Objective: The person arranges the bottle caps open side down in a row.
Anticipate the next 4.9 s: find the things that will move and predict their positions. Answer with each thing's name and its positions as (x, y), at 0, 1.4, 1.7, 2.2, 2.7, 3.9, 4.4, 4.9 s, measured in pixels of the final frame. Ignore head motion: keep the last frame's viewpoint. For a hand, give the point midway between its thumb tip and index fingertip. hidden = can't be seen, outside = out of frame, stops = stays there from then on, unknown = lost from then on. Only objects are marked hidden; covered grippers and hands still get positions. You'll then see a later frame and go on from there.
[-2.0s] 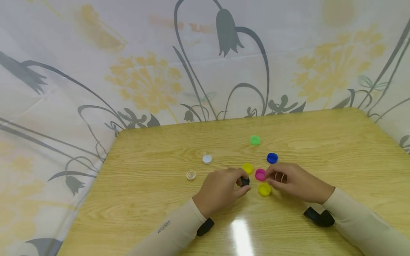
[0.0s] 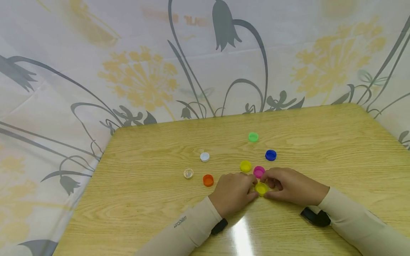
yellow bottle cap: (261, 188) (260, 176) (260, 173) (258, 171) (259, 174) (223, 191) (202, 201) (192, 203)
left hand: (258, 188) (260, 175) (260, 171) (258, 172) (258, 176) (221, 194) (202, 203) (191, 204)
right hand: (264, 190) (263, 178) (263, 175) (261, 171) (261, 174) (225, 194) (206, 202) (196, 203)

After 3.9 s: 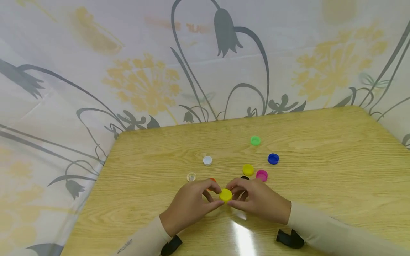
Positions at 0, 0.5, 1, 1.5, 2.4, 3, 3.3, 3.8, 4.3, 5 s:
yellow bottle cap: (226, 195) (204, 205) (194, 207) (191, 206) stops
cream bottle cap with printed top: (192, 177) (192, 177) (192, 177) (192, 177) (192, 177) (192, 177) (191, 178) (191, 178) (192, 170) (194, 162)
left hand: (224, 197) (205, 207) (195, 208) (191, 207) (187, 184) (191, 178) (192, 179) (193, 178) (194, 171) (196, 161)
right hand: (228, 197) (209, 206) (199, 206) (195, 206) (197, 187) (196, 176) (197, 177) (196, 179) (196, 171) (199, 163)

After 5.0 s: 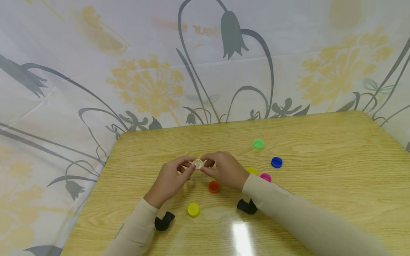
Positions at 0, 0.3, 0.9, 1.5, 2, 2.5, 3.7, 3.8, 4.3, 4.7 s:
cream bottle cap with printed top: (198, 164) (198, 164) (199, 166) (201, 166) (203, 168) (207, 183) (209, 206) stops
left hand: (199, 163) (199, 163) (200, 167) (202, 169) (204, 170) (207, 184) (208, 207) (208, 208) stops
right hand: (202, 165) (201, 164) (202, 165) (201, 168) (203, 171) (207, 184) (209, 209) stops

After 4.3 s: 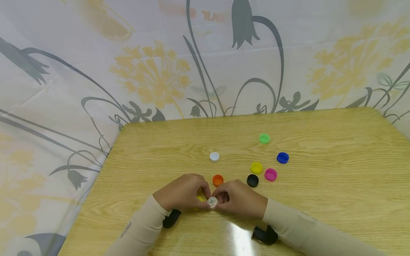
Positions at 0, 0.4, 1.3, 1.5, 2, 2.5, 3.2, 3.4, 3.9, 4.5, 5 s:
orange bottle cap: (218, 181) (218, 181) (218, 181) (218, 181) (218, 181) (217, 181) (217, 181) (217, 180) (216, 174) (216, 168) (216, 167)
left hand: (212, 204) (210, 205) (211, 183) (213, 180) (215, 179) (216, 181) (216, 181) (216, 181) (215, 175) (216, 168) (217, 167)
right hand: (213, 204) (214, 205) (219, 189) (222, 180) (222, 179) (222, 181) (221, 181) (220, 180) (219, 175) (219, 168) (219, 168)

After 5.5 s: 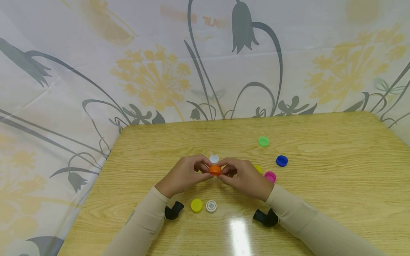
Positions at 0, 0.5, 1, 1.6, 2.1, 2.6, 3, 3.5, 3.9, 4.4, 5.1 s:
orange bottle cap: (215, 170) (217, 170) (217, 168) (220, 171) (225, 184) (224, 197) (225, 203) (226, 206) stops
left hand: (216, 172) (217, 173) (218, 170) (221, 175) (226, 187) (224, 201) (224, 205) (224, 209) (223, 209) (223, 209) (216, 172)
right hand: (217, 172) (217, 171) (217, 169) (221, 173) (226, 185) (227, 200) (227, 206) (227, 210) (227, 209) (227, 210) (229, 179)

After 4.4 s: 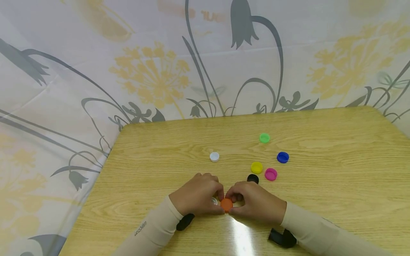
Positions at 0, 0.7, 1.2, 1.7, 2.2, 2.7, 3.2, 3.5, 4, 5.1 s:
white bottle cap with blue top: (215, 156) (215, 156) (215, 156) (214, 157) (215, 157) (215, 150) (215, 143) (215, 145) (217, 149) (222, 152)
left hand: (224, 206) (217, 170) (215, 157) (215, 157) (216, 159) (216, 152) (214, 142) (214, 143) (217, 150) (222, 154)
right hand: (227, 208) (229, 177) (224, 158) (220, 157) (218, 159) (217, 153) (217, 147) (218, 148) (217, 147) (223, 153)

